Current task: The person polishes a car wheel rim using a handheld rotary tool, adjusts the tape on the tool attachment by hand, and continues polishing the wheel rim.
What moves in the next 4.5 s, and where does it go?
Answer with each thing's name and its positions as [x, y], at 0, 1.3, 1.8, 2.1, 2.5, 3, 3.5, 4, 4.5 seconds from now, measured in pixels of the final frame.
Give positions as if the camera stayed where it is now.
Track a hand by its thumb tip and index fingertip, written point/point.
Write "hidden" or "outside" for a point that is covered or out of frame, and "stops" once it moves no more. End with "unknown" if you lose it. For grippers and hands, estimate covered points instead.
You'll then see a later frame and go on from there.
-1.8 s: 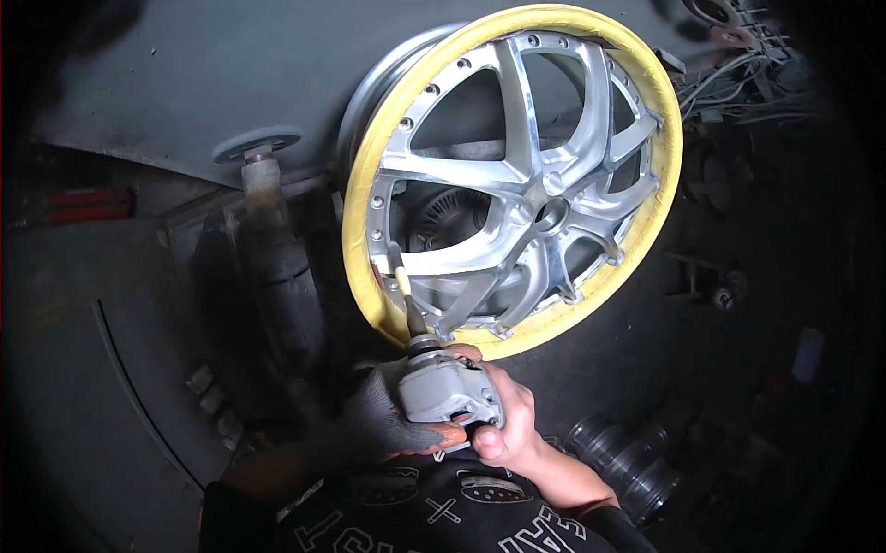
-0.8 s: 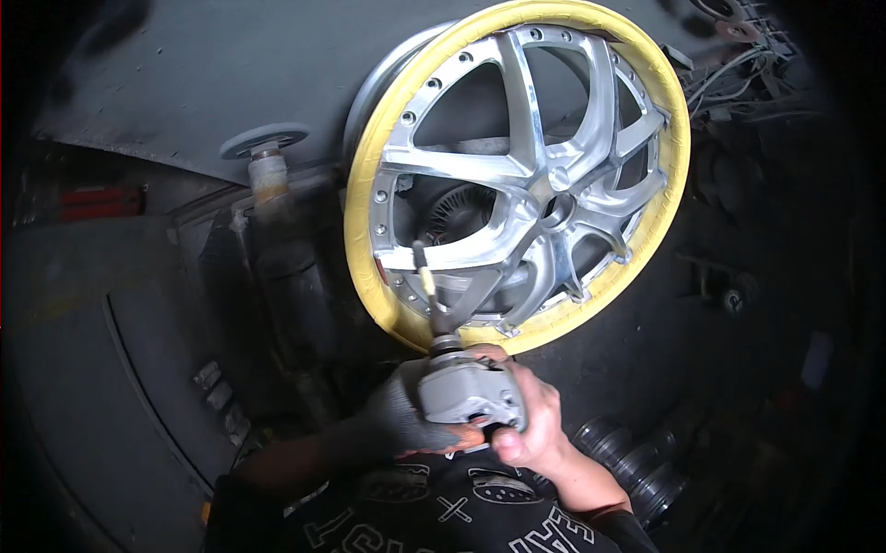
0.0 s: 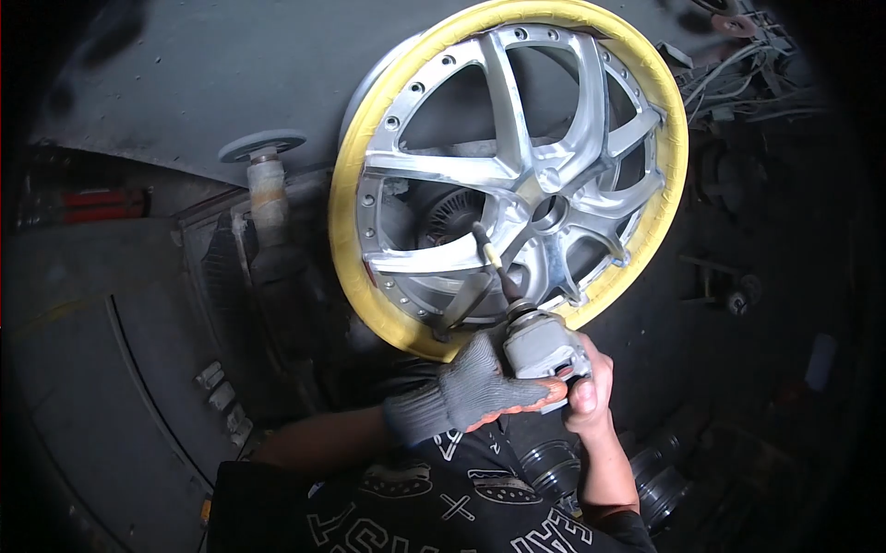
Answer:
gray rotary polishing tool: [537, 346] [610, 334] [575, 370] [585, 373] [611, 339] [597, 352] [609, 330] [577, 370] [502, 411]
left hand: [554, 396]/[562, 334] [608, 319]/[623, 309] [559, 369]/[594, 335] [574, 327]/[615, 338] [604, 294]/[626, 302] [595, 328]/[607, 323] [604, 300]/[621, 304] [573, 344]/[597, 339] [502, 386]/[540, 385]
right hand: [586, 390]/[552, 333] [659, 346]/[588, 310] [632, 378]/[561, 342] [650, 389]/[573, 349] [664, 344]/[593, 327] [655, 356]/[574, 322] [658, 341]/[586, 306] [629, 385]/[564, 330] [554, 444]/[512, 366]

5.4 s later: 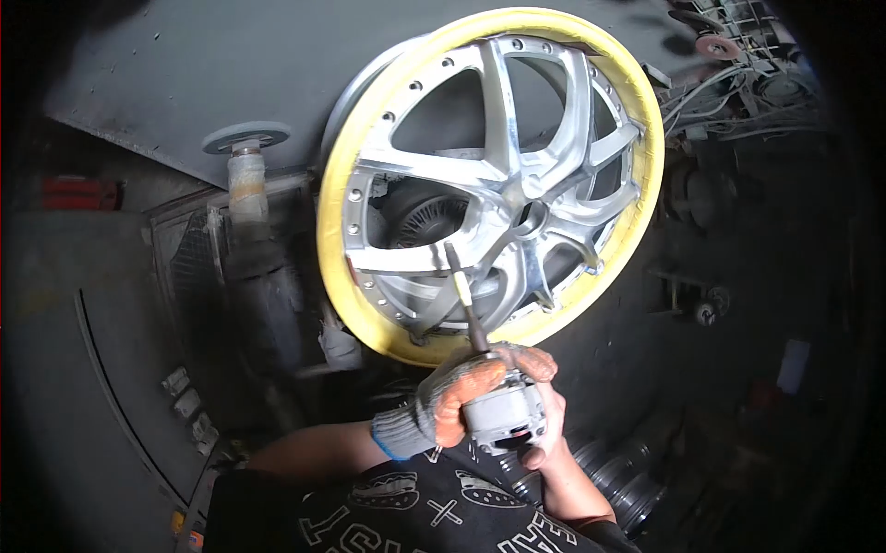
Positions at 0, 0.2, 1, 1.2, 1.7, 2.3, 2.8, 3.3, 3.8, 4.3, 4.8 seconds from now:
gray rotary polishing tool: [500, 406] [564, 373] [547, 369] [527, 389] [443, 414] [493, 407] [574, 336] [551, 367] [441, 400] [465, 401] [571, 340]
left hand: [495, 368]/[538, 376] [561, 339]/[593, 342] [543, 356]/[558, 330] [523, 380]/[547, 348] [431, 402]/[472, 379] [446, 392]/[520, 366] [544, 307]/[572, 309] [535, 331]/[577, 341] [411, 354]/[488, 376] [441, 348]/[507, 377] [557, 301]/[594, 327]
right hand: [542, 468]/[509, 356] [607, 407]/[561, 334] [565, 408]/[559, 331] [539, 431]/[541, 350] [450, 464]/[474, 376] [546, 449]/[502, 369] [624, 342]/[566, 323] [602, 369]/[538, 344] [507, 421]/[458, 368] [524, 459]/[480, 366] [618, 381]/[557, 331]

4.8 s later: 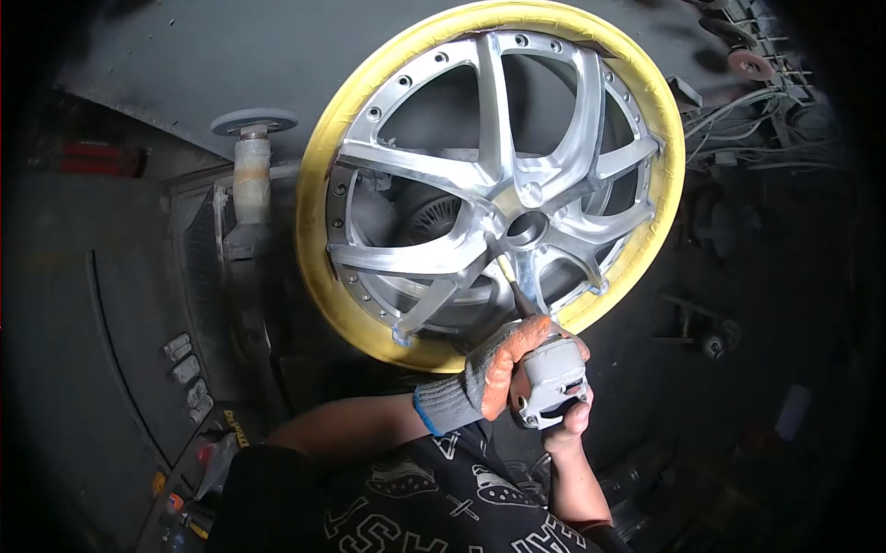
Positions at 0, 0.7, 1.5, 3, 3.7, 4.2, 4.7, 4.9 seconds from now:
gray rotary polishing tool: [550, 365] [421, 413] [457, 423] [374, 402] [540, 388] [551, 367] [476, 414] [428, 416]
left hand: [537, 323]/[577, 355] [388, 363]/[470, 396] [432, 375]/[487, 405] [333, 351]/[422, 382] [530, 337]/[570, 372] [546, 323]/[582, 345] [464, 375]/[519, 391] [399, 366]/[481, 393]
right hand: [590, 419]/[542, 351] [452, 466]/[446, 385] [489, 487]/[467, 392] [405, 453]/[408, 366] [578, 433]/[532, 366] [596, 398]/[540, 346] [518, 455]/[488, 378] [465, 470]/[457, 375]

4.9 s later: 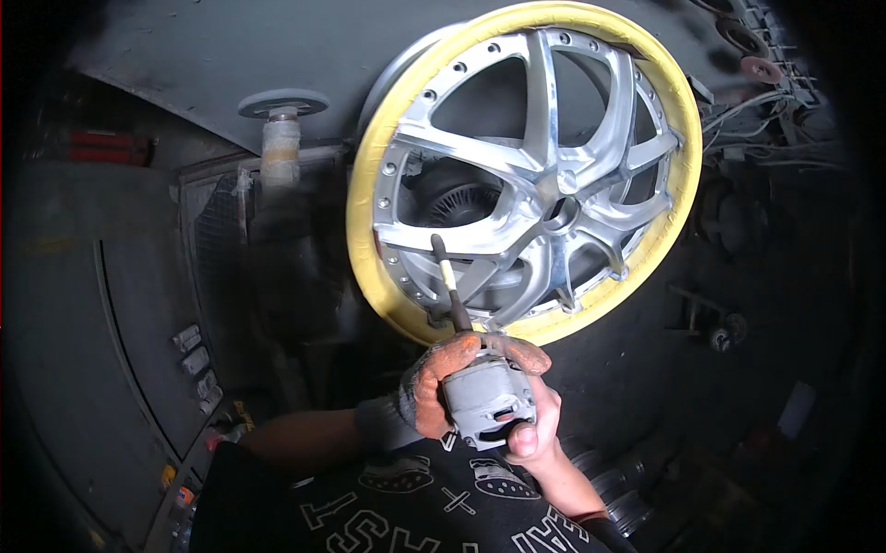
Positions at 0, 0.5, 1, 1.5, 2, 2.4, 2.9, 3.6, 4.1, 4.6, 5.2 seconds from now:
gray rotary polishing tool: [483, 390] [420, 379] [574, 372] [579, 346] [587, 342] [550, 374] [568, 361] [549, 376] [551, 378] [592, 343] [610, 336]
left hand: [462, 339]/[533, 366] [394, 322]/[474, 352] [579, 325]/[609, 351] [581, 319]/[603, 326] [582, 304]/[612, 323] [544, 330]/[575, 345] [565, 320]/[593, 340] [545, 334]/[575, 353] [546, 333]/[584, 350] [590, 306]/[617, 321] [611, 295]/[630, 314]
right hand: [526, 439]/[501, 352] [462, 430]/[456, 342] [613, 411]/[563, 345] [625, 374]/[563, 323] [639, 361]/[573, 316] [610, 391]/[539, 338] [618, 377]/[552, 336] [603, 392]/[537, 340] [610, 396]/[540, 341] [636, 353]/[581, 323] [649, 345]/[595, 320]

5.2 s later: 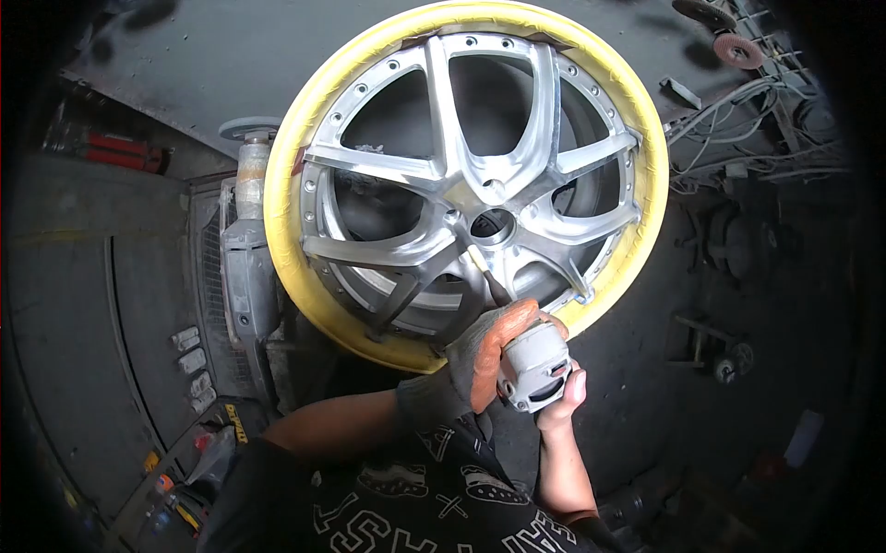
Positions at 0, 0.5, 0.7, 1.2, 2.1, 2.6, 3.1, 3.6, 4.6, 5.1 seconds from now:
gray rotary polishing tool: [532, 359] [506, 386] [524, 369] [491, 393] [446, 408] [445, 408] [518, 360] [496, 381] [477, 386] [380, 406]
left hand: [521, 311]/[555, 335] [505, 355]/[523, 355] [516, 331]/[538, 347] [486, 361]/[510, 370] [434, 374]/[481, 390] [436, 362]/[484, 384] [507, 311]/[544, 337] [479, 338]/[522, 351] [447, 340]/[504, 365] [356, 349]/[417, 391]
right hand: [582, 373]/[528, 342] [560, 396]/[496, 350] [571, 383]/[513, 346] [541, 406]/[482, 358] [496, 441]/[454, 363] [481, 461]/[458, 366] [483, 408]/[509, 348] [477, 423]/[491, 376] [455, 428]/[478, 372] [372, 438]/[406, 385]

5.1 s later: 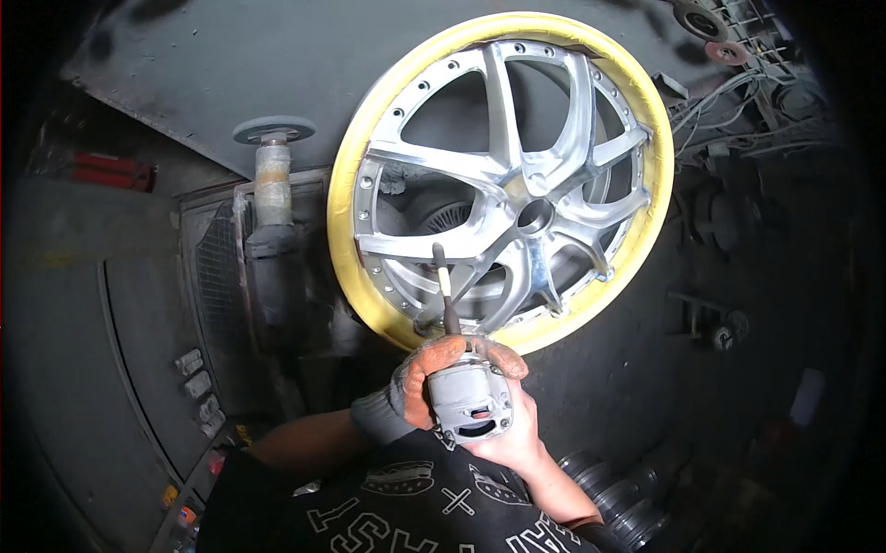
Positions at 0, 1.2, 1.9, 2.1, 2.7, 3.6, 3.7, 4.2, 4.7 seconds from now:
gray rotary polishing tool: [467, 393] [592, 356] [562, 368] [540, 382] [432, 386] [565, 349] [565, 342] [557, 355] [560, 347]
left hand: [451, 338]/[510, 369] [574, 364]/[587, 369] [551, 392]/[586, 355] [519, 411]/[573, 353] [378, 417]/[487, 372] [549, 384]/[584, 352] [552, 376]/[589, 337] [548, 392]/[594, 333] [554, 377]/[591, 333]
right hand: [450, 429]/[481, 370] [550, 402]/[579, 335] [529, 423]/[554, 359] [509, 428]/[542, 367] [418, 431]/[445, 352] [519, 409]/[560, 332] [521, 403]/[561, 328] [520, 419]/[556, 337] [519, 413]/[560, 326]

